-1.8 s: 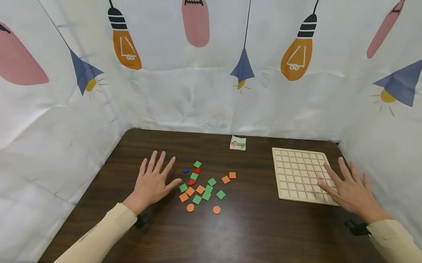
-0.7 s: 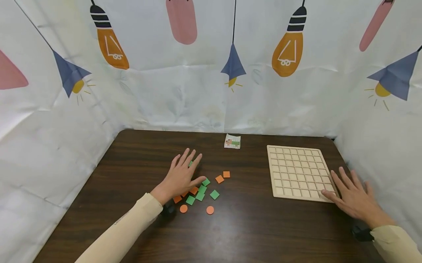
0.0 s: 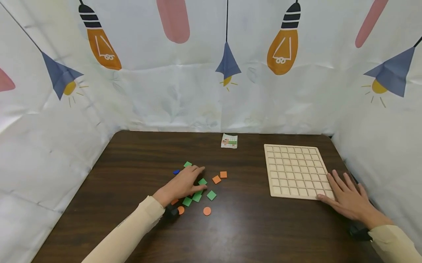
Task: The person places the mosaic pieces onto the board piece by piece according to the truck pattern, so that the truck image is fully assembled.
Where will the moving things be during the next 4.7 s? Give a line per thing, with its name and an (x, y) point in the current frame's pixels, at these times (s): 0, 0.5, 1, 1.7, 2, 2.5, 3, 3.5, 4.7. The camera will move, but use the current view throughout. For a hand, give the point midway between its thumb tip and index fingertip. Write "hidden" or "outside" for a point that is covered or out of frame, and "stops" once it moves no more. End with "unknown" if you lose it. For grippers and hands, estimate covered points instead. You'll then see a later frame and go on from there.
wooden grid board: (295, 170) (295, 170) (295, 170) (293, 172) (293, 171) (288, 175) (282, 179) (277, 183) (268, 187)
green square tile: (202, 182) (202, 182) (203, 182) (204, 182) (205, 179) (211, 177) (222, 175) (232, 176) (260, 177)
left hand: (199, 179) (199, 185) (198, 186) (199, 185) (199, 183) (206, 180) (217, 179) (227, 179) (257, 179)
right hand: (320, 184) (319, 184) (319, 184) (317, 184) (316, 184) (312, 189) (306, 193) (301, 197) (290, 201)

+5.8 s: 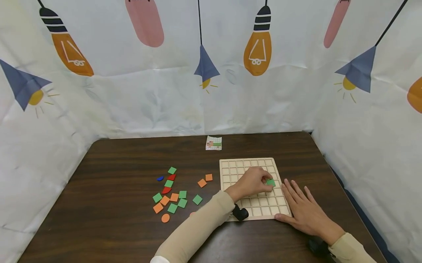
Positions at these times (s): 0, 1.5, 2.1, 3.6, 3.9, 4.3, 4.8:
left hand: (267, 185) (273, 185) (272, 185) (249, 183) (234, 183) (220, 190) (203, 203)

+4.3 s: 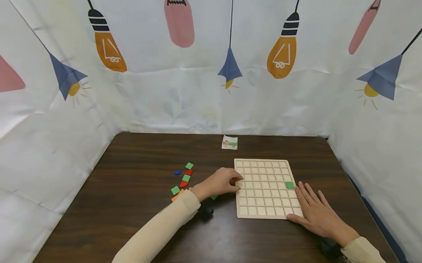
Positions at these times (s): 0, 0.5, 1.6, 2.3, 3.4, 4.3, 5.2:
green square tile: (214, 197) hidden (214, 195) (217, 194) (238, 187) (264, 185) (283, 187)
left hand: (236, 187) (220, 198) (210, 198) (213, 198) (235, 190) (262, 188) (281, 189)

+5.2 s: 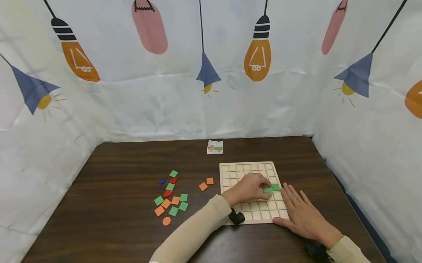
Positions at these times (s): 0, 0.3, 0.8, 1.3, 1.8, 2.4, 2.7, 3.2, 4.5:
green square tile: (268, 190) (274, 193) (277, 194) stops
left hand: (266, 193) (271, 194) (274, 196) (276, 196) (276, 197) (276, 196) (274, 196) (267, 193) (228, 177)

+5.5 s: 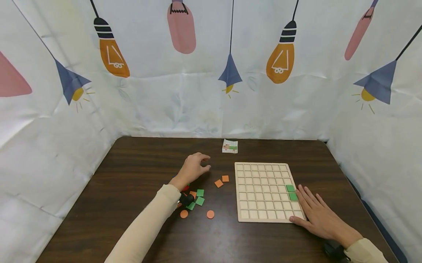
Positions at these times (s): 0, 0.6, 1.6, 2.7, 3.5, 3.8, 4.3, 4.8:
green square tile: (190, 169) (190, 169) (190, 169) (190, 169) (196, 168) (201, 168) (211, 169) (221, 170)
left hand: (204, 164) (190, 164) (186, 169) (185, 170) (191, 168) (196, 169) (206, 169) (217, 171)

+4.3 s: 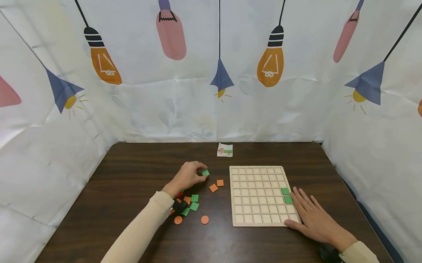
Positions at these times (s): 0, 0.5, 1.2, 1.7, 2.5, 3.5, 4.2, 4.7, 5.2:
green square tile: (205, 173) (215, 174) (228, 177) (241, 178) (259, 184) (276, 188) stops
left hand: (200, 174) (211, 176) (224, 178) (238, 180) (257, 185) (274, 189) stops

